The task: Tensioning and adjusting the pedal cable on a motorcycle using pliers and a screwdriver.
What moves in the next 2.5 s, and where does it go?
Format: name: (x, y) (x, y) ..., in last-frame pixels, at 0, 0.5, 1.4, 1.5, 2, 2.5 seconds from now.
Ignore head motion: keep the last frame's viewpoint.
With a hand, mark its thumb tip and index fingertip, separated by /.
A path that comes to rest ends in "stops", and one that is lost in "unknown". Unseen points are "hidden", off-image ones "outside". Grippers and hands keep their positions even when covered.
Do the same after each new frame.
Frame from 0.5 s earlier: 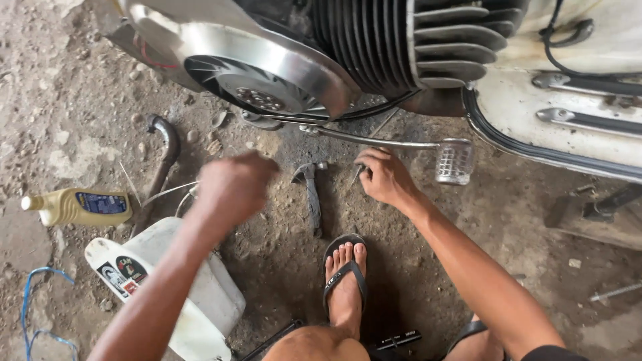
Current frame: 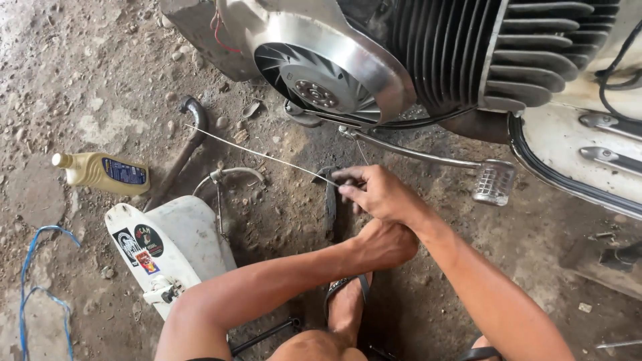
thin steel pedal cable: (326, 180) (365, 198) (383, 260) (388, 269) (342, 287) (342, 287)
left hand: (397, 234)/(395, 242) (303, 151)/(316, 164) (338, 228)/(338, 226) (317, 233)/(318, 228) (152, 273)/(122, 280) (173, 286)/(127, 302)
right hand: (341, 195)/(335, 180) (407, 212)/(401, 211) (333, 199)/(318, 185) (339, 201)/(322, 181) (295, 202)/(278, 180) (254, 217)/(245, 206)

